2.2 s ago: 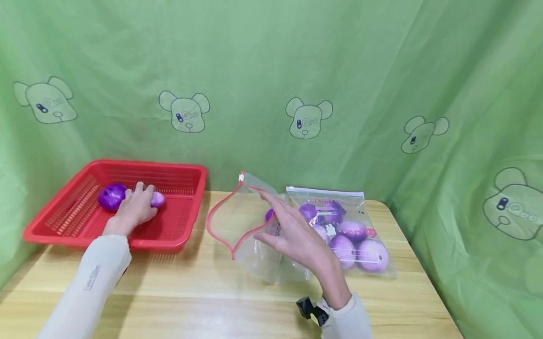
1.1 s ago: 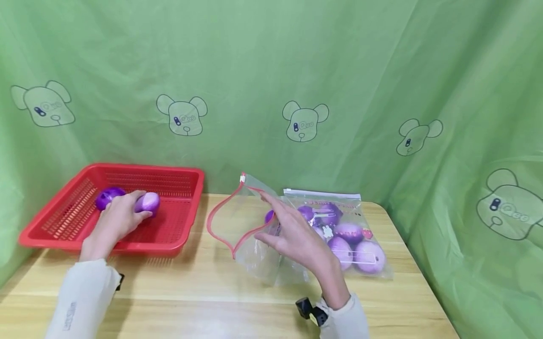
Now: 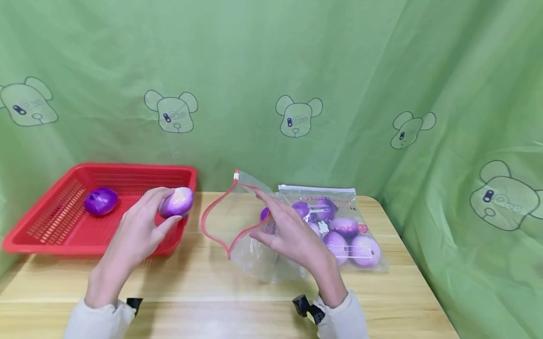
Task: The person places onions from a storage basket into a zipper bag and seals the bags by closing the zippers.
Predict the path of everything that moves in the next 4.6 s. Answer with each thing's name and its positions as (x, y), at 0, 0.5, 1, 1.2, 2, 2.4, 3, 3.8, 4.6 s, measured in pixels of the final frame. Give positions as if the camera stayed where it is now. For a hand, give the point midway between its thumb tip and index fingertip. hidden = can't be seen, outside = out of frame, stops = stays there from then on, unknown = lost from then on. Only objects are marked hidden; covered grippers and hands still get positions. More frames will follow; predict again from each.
purple onion: (176, 202) (187, 202) (212, 217) (215, 221) (230, 227) (259, 245) stops
left hand: (192, 205) (202, 205) (225, 218) (231, 224) (234, 227) (235, 234) (225, 224) (191, 208) (146, 195)

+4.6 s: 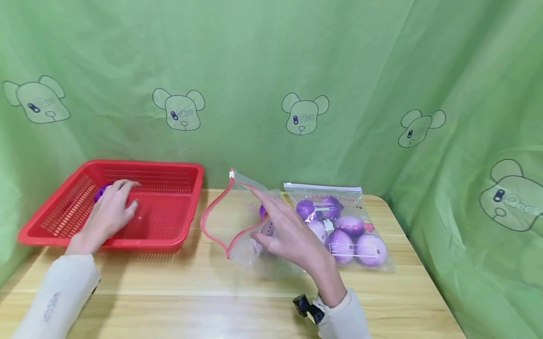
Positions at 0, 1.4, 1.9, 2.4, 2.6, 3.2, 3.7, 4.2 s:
purple onion: (105, 195) (115, 203) (130, 201) (150, 195) (163, 190) (203, 199) (224, 212) (224, 215)
left hand: (153, 192) (142, 204) (158, 199) (177, 191) (191, 188) (224, 201) (244, 211) (246, 215)

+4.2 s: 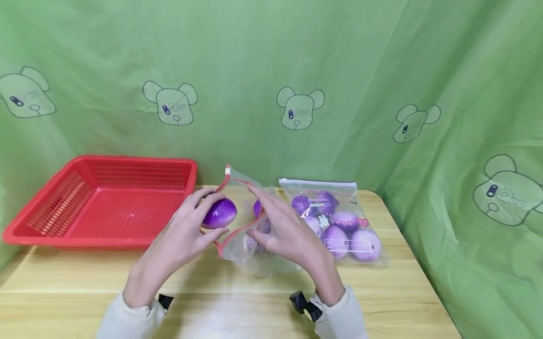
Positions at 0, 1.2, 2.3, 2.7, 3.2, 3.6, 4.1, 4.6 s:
purple onion: (218, 213) (244, 232) (236, 215) (233, 211) (256, 212) hidden hidden hidden
clear bag with red zipper: (246, 222) (247, 223) (244, 216) (241, 212) (246, 203) (247, 208) (247, 210) (221, 202)
left hand: (240, 212) (232, 214) (226, 203) (219, 197) (217, 194) (196, 185) (224, 193) (274, 212)
right hand: (262, 207) (266, 204) (277, 192) (279, 200) (308, 188) (319, 192) (301, 194) (273, 215)

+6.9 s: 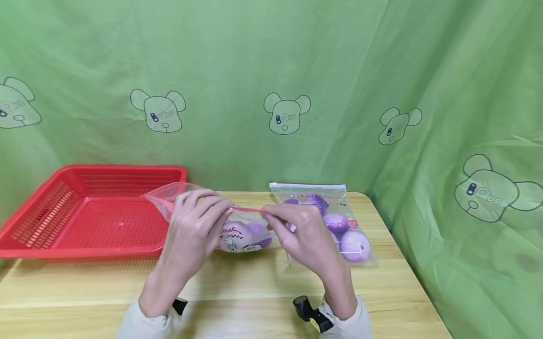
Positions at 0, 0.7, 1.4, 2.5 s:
left hand: (247, 207) (234, 201) (220, 196) unknown
right hand: (277, 214) (283, 210) (294, 204) unknown

